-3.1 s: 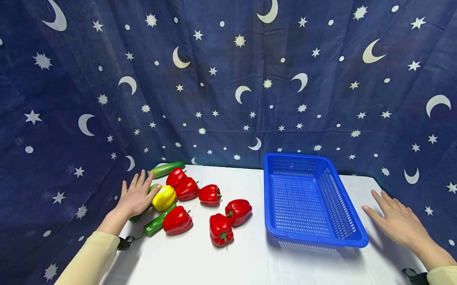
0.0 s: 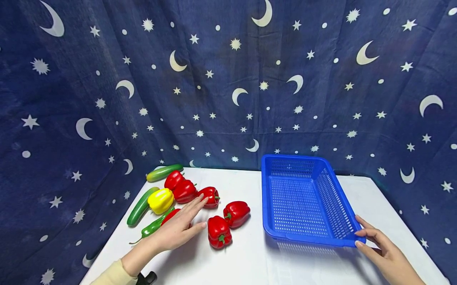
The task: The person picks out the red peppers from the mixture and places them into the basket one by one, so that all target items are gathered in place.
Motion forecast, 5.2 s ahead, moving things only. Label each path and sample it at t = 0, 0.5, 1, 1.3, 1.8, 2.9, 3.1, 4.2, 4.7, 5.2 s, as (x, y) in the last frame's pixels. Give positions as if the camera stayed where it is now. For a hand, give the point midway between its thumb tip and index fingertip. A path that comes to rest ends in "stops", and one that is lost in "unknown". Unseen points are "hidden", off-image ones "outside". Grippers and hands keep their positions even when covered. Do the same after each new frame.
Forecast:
red bell pepper: (219, 232) (219, 232) (219, 232) (219, 232) (219, 232) (220, 232) (220, 232) (219, 229) (218, 221) (220, 208)
left hand: (207, 213) (212, 218) (217, 222) (218, 222) (220, 223) (221, 228) (222, 229) (220, 224) (219, 216) (222, 205)

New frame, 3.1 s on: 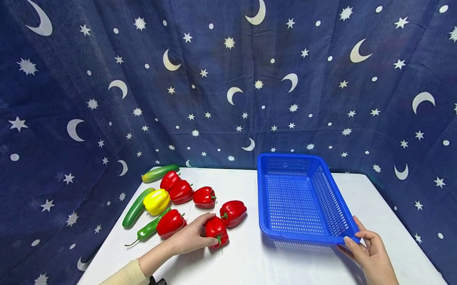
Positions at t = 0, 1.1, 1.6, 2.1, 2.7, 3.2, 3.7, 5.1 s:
red bell pepper: (216, 232) (215, 229) (214, 221) (216, 208) (227, 194) (243, 181) (258, 166) (306, 161)
left hand: (218, 229) (216, 224) (215, 216) (218, 205) (229, 191) (246, 177) (259, 161) (310, 157)

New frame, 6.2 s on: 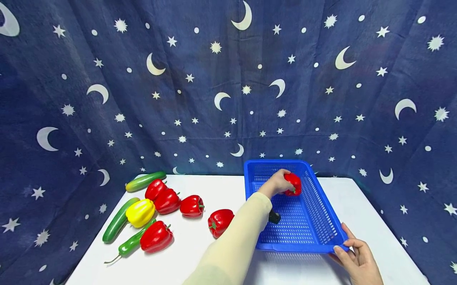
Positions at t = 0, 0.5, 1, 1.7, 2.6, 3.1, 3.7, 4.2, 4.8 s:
left hand: (294, 184) (294, 187) (294, 185) (293, 182) (301, 166) (294, 166) (268, 164) (246, 171) (230, 185)

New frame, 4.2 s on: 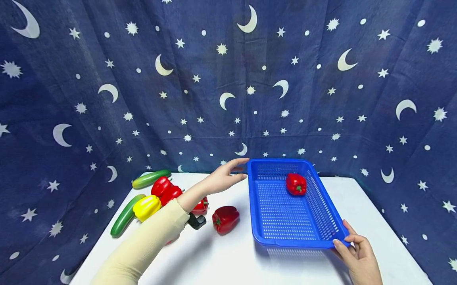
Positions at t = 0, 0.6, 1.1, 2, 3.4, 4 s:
left hand: (250, 168) (234, 182) (229, 195) (229, 211) (229, 219) (228, 219)

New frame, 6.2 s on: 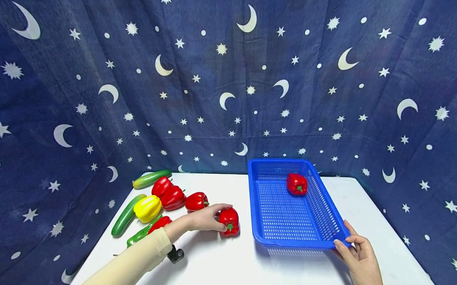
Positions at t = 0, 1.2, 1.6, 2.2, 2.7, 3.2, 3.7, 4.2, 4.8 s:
red bell pepper: (229, 222) (228, 222) (229, 203) (263, 181) (279, 178) (286, 176) (290, 176) (284, 175) (281, 181)
left hand: (231, 220) (231, 219) (231, 199) (265, 178) (283, 175) (291, 174) (293, 173) (287, 173) (283, 179)

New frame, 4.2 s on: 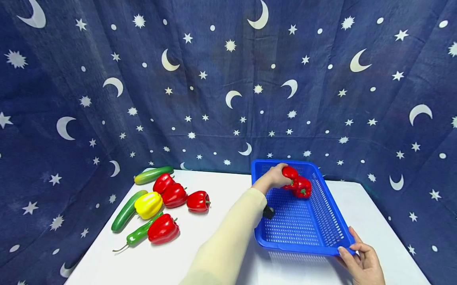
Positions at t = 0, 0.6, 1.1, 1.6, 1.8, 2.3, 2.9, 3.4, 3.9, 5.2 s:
red bell pepper: (289, 177) (286, 183) (284, 185) stops
left hand: (291, 176) (287, 181) (284, 182) (283, 182) (283, 182) (284, 181) (287, 167) (293, 163) (276, 165) (211, 183)

